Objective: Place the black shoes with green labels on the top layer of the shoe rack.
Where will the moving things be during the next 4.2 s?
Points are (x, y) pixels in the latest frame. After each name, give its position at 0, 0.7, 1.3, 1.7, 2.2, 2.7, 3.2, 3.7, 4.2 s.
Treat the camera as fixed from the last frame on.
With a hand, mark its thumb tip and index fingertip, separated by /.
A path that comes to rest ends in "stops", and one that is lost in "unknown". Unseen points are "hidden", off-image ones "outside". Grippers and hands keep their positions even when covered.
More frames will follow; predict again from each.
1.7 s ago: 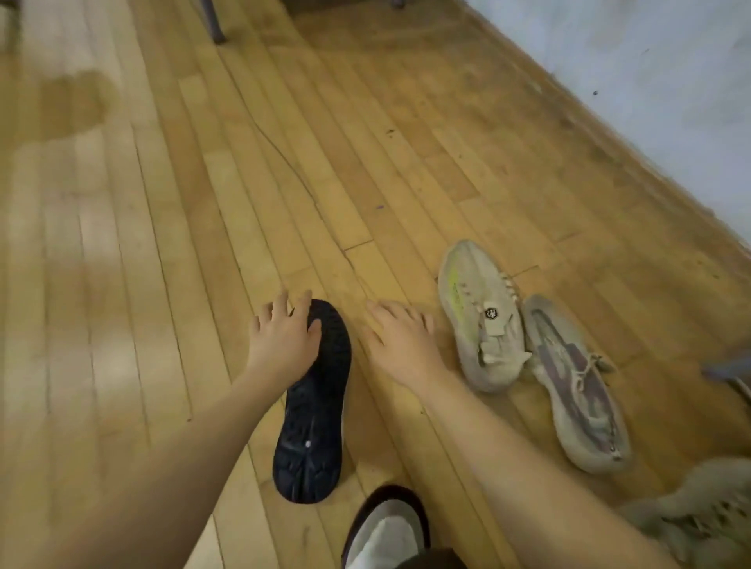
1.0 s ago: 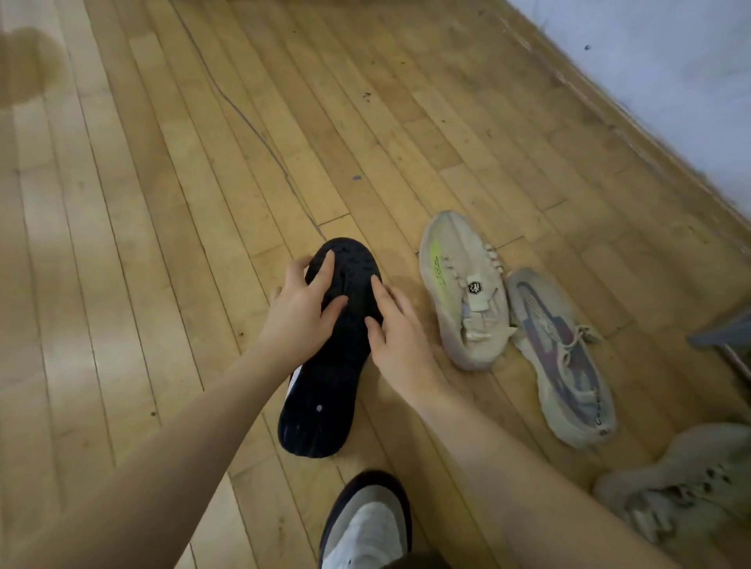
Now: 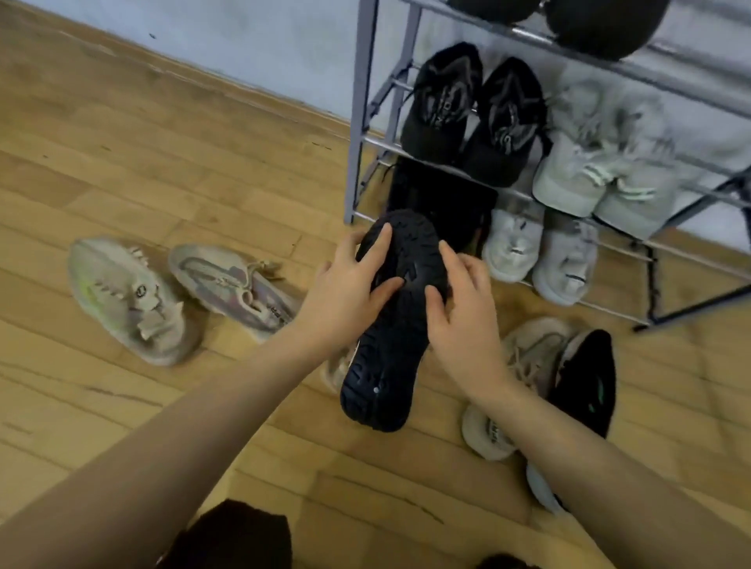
black sneaker with green stripes: (393, 319) (439, 345) (414, 340) (436, 340) (483, 354) (483, 348) (496, 352) (601, 328) outside
black sneaker with green stripes: (577, 405) (577, 405) (577, 405) (577, 405) (577, 405) (584, 414) (595, 409) (682, 389) outside
left hand: (398, 277)/(385, 220) (426, 292)/(425, 267) (410, 307)/(404, 281) (431, 310)/(435, 281) (498, 339)/(490, 304) (476, 431)/(497, 368) (495, 427)/(505, 390) (597, 416)/(615, 376) outside
right hand: (428, 283)/(441, 237) (453, 325)/(446, 302) (432, 300)/(446, 275) (458, 311)/(472, 282) (538, 362)/(532, 341) (538, 456)/(569, 415) (561, 448)/(580, 412) (648, 439)/(665, 399) outside

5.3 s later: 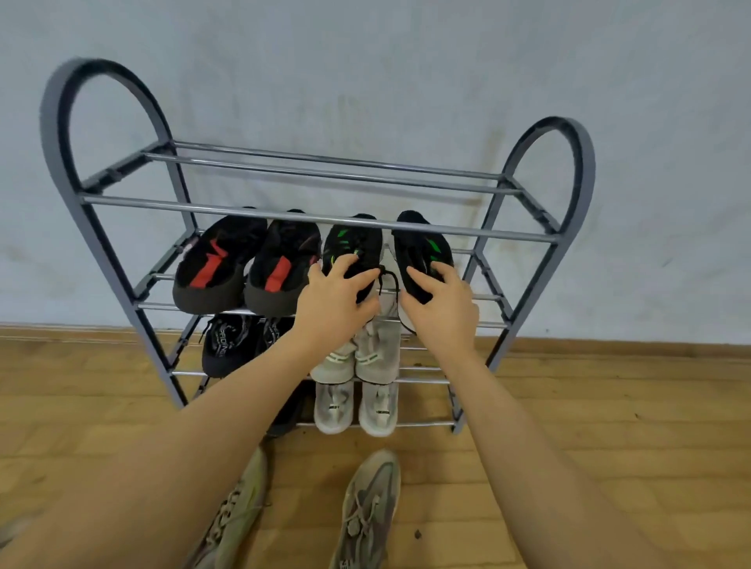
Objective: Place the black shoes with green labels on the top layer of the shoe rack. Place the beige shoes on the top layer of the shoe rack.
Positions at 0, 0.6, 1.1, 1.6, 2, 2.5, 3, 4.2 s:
black sneaker with green stripes: (422, 260) (409, 268) (408, 266) (409, 271) (409, 271) hidden hidden hidden
beige sneaker with yellow-green stripe: (235, 516) (235, 516) (235, 516) (235, 516) (235, 516) (224, 529) (224, 539) (271, 536)
left hand: (373, 292)/(373, 264) (367, 321)/(363, 302) (370, 315)/(357, 288) (333, 349)/(331, 318) (266, 426)/(265, 396) (231, 484)/(226, 454) (230, 498)/(230, 470) (67, 545)/(58, 523)
right hand: (403, 287)/(409, 265) (395, 302)/(396, 283) (390, 297)/(390, 277) (378, 331)/(379, 306) (310, 417)/(310, 391) (259, 481)/(267, 452) (245, 492)/(260, 454) (116, 521)/(113, 503)

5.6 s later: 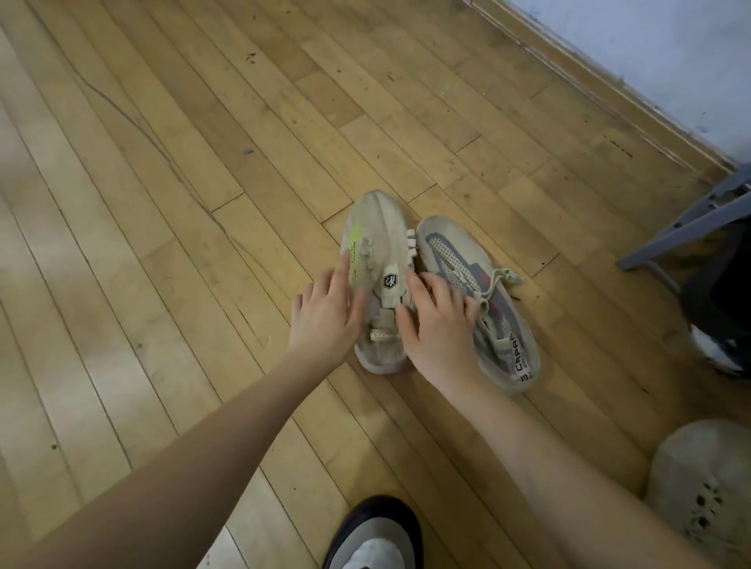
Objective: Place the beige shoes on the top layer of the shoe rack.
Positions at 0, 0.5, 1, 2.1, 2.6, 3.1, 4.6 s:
beige sneaker with yellow-green stripe: (380, 282) (386, 280) (487, 296) (679, 476) (660, 469) (653, 443) hidden
beige sneaker with yellow-green stripe: (702, 504) (702, 504) (702, 504) (702, 504) (699, 522) (724, 508) hidden
left hand: (362, 286)/(346, 248) (364, 233)/(355, 203) (444, 231)/(448, 183) (661, 452)/(669, 399) (590, 552)/(653, 492) (596, 533)/(625, 475) unknown
right hand: (402, 303)/(408, 270) (392, 281)/(401, 242) (494, 263)/(534, 204) (707, 497)/(687, 457) outside/(657, 517) (632, 546)/(675, 503) unknown

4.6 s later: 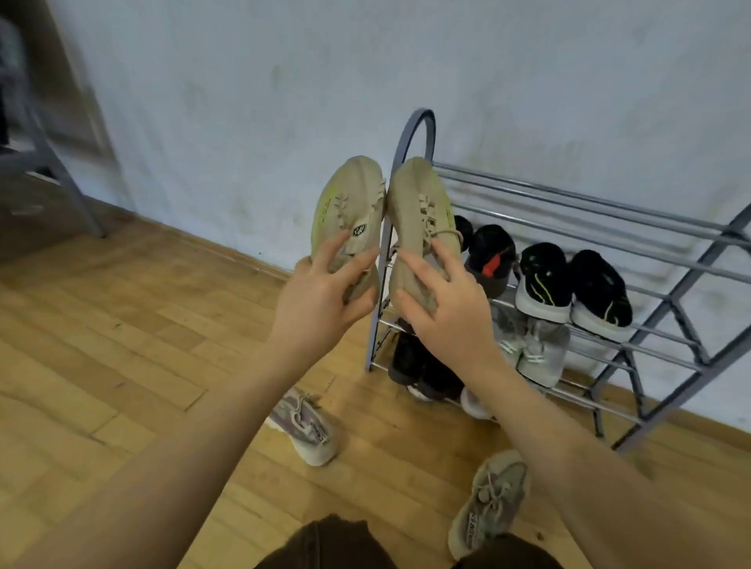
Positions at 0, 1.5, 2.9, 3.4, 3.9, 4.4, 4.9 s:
beige sneaker with yellow-green stripe: (350, 229) (476, 155) hidden hidden hidden hidden hidden
beige sneaker with yellow-green stripe: (422, 232) (522, 172) hidden hidden hidden hidden hidden
beige sneaker with gray-purple panels: (297, 413) (297, 413) (297, 413) (305, 417) (333, 430) (366, 420) (504, 476)
left hand: (378, 290)/(376, 251) (485, 185)/(491, 165) (293, 396)/(274, 383) (300, 416)/(288, 389) (326, 406)/(315, 385) (365, 400)/(358, 368) (508, 447)/(504, 407)
right hand: (397, 286)/(400, 254) (497, 189)/(499, 171) (321, 389)/(320, 379) (313, 415)/(312, 400) (338, 410)/(345, 390) (379, 399)/(384, 377) (524, 453)/(530, 436)

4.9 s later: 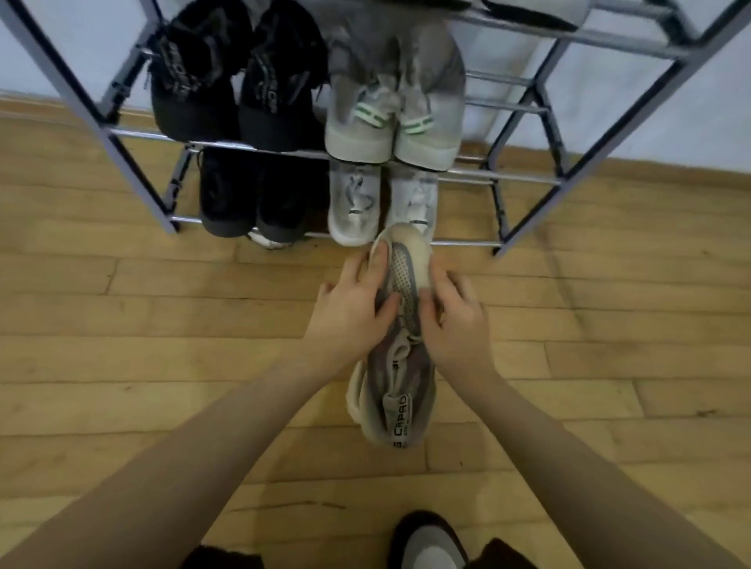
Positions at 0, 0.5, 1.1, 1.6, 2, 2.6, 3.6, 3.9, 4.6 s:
beige sneaker with gray-purple panels: (399, 334) (476, 352) (480, 348) (479, 334) (486, 334) (731, 284) hidden hidden hidden
beige sneaker with gray-purple panels: (357, 393) (357, 393) (387, 342) (393, 324) (396, 317) (564, 222) hidden outside outside
left hand: (399, 289)/(382, 231) (469, 307)/(468, 273) (433, 387)/(437, 333) (418, 399)/(429, 341) (415, 387)/(424, 344) (597, 328)/(619, 274) unknown
right hand: (422, 288)/(427, 258) (492, 320)/(499, 296) (442, 403)/(460, 355) (439, 386)/(452, 341) (450, 378)/(461, 338) (610, 324)/(659, 274) unknown

